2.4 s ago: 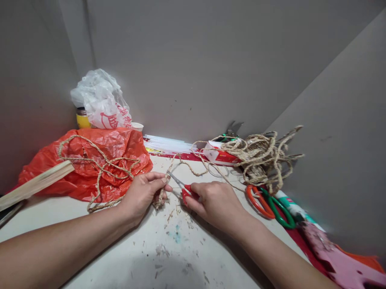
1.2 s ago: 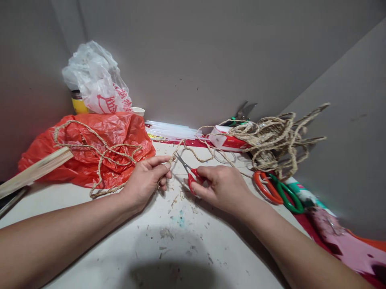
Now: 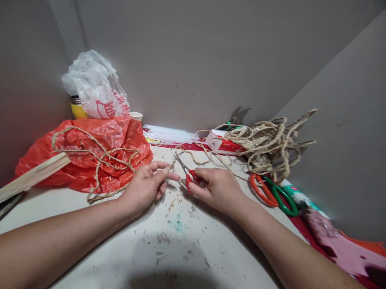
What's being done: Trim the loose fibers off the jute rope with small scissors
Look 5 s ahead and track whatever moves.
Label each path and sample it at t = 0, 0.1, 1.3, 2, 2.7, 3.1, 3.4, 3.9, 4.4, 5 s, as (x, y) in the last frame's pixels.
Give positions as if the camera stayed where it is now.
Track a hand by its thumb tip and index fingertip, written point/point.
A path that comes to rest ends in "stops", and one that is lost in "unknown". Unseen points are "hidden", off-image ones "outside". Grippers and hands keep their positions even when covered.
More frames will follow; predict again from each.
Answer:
small red-handled scissors: (187, 174) (187, 175) (186, 178) (182, 183) (184, 181) (183, 179) (183, 178) (184, 175) (196, 165) (202, 165)
braided jute rope: (168, 171) (168, 170) (165, 170) (166, 170) (166, 170) (164, 167) (165, 168) (166, 170) (178, 181) (181, 183)
left hand: (172, 168)/(170, 169) (171, 166)/(169, 169) (171, 171)/(172, 166) (169, 173)/(168, 170) (167, 172)/(165, 170) (168, 170)/(165, 166) (169, 173)/(168, 168) (169, 177)/(172, 164) (177, 186)/(187, 174) (182, 177)/(187, 178)
right hand: (190, 182)/(199, 188) (190, 183)/(199, 188) (191, 184)/(199, 190) (188, 191)/(199, 191) (189, 189)/(198, 196) (190, 188)/(199, 191) (188, 186)/(198, 189) (189, 184)/(198, 189) (187, 171)/(194, 187) (190, 173)/(189, 181)

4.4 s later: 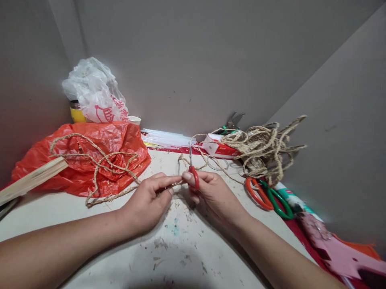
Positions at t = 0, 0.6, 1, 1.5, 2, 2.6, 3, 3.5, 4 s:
small red-handled scissors: (192, 169) (198, 170) (185, 183) (197, 171) (196, 173) (201, 167) (190, 178) (184, 181) (195, 171)
braided jute rope: (175, 185) (178, 187) (177, 191) (174, 188) (179, 190) (176, 186) (170, 181) (168, 181) (174, 183)
left hand: (174, 190)/(184, 178) (179, 181)/(184, 182) (180, 184)/(179, 181) (178, 181)/(174, 181) (184, 193)/(176, 185) (179, 186)/(177, 178) (172, 179)/(171, 170) (172, 179)/(174, 172) (179, 184)/(180, 179)
right hand: (184, 175)/(191, 190) (186, 177)/(186, 185) (175, 194)/(186, 207) (183, 180)/(190, 193) (183, 183)/(187, 191) (189, 175)/(195, 187) (189, 188)/(196, 188) (188, 189)/(195, 191) (183, 177)/(188, 188)

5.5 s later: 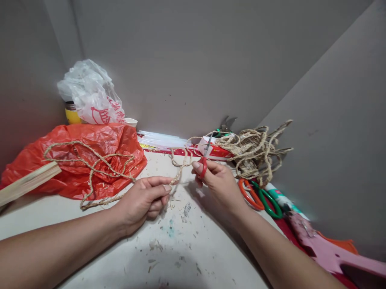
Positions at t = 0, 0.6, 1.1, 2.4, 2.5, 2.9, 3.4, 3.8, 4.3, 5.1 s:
small red-handled scissors: (204, 160) (179, 183) (179, 183) (212, 161) (214, 161) (209, 161) (180, 181) (177, 185) (178, 186) (179, 188)
braided jute rope: (177, 181) (165, 178) (161, 175) (184, 192) (186, 189) (183, 186) (160, 173) stops
left hand: (172, 189)/(175, 186) (166, 178)/(166, 172) (164, 177)/(164, 172) (187, 203)/(177, 206) (185, 200)/(181, 205) (178, 191)/(182, 193) (163, 173)/(161, 175) (164, 176)/(163, 177) stops
right hand: (194, 166)/(198, 177) (184, 193)/(192, 194) (185, 191)/(194, 196) (198, 165)/(201, 174) (199, 164)/(200, 172) (196, 165)/(200, 176) (181, 192)/(193, 197) (183, 196)/(192, 196) (184, 196)/(194, 199) (187, 199)/(200, 205)

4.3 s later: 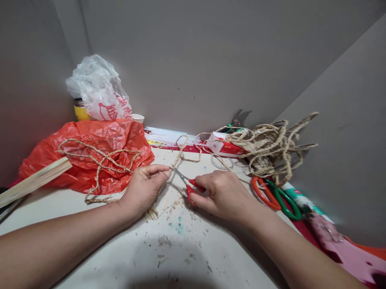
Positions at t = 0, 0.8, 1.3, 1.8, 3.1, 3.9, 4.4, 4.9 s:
right hand: (193, 193)/(203, 197) (196, 196)/(210, 202) (196, 196)/(208, 202) (195, 192)/(209, 202) (191, 197)/(204, 196) (193, 193)/(204, 194) (195, 196)/(208, 201) (196, 190)/(207, 202)

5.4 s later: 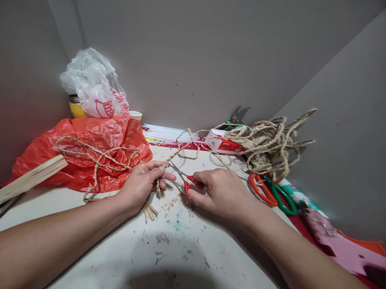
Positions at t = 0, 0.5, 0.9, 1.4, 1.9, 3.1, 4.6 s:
small red-handled scissors: (185, 180) (187, 175) (186, 176) (188, 172) (185, 175) (187, 172) (196, 164)
braided jute rope: (164, 167) (167, 169) (167, 168) (164, 167) (164, 167) (163, 168) (179, 177)
left hand: (168, 168)/(167, 168) (171, 171)/(171, 165) (171, 171)/(171, 164) (168, 169)/(167, 164) (165, 168)/(164, 164) (165, 168)/(164, 163) (182, 182)/(183, 178)
right hand: (192, 188)/(203, 193) (190, 184)/(201, 183) (190, 185)/(202, 188) (193, 180)/(204, 189) (191, 183)/(200, 183) (192, 181)/(202, 183) (186, 172)/(190, 185)

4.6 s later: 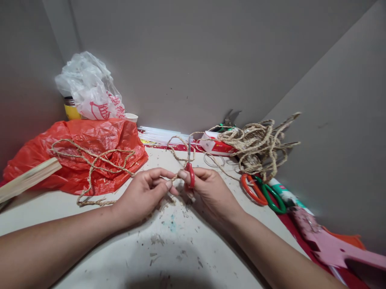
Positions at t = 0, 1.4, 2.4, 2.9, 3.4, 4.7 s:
small red-handled scissors: (189, 165) (226, 150) (217, 155) (224, 151) (225, 149) (186, 181)
braided jute rope: (174, 178) (198, 189) (194, 201) (188, 194) (191, 182) (157, 173)
left hand: (176, 184)/(177, 180) (192, 202)/(186, 190) (190, 211)/(198, 223) (182, 197)/(186, 198) (183, 197)/(186, 190) (163, 168)/(163, 166)
right hand: (180, 174)/(184, 187) (211, 153)/(205, 155) (207, 159)/(207, 163) (211, 154)/(207, 160) (213, 150)/(210, 155) (191, 193)/(206, 195)

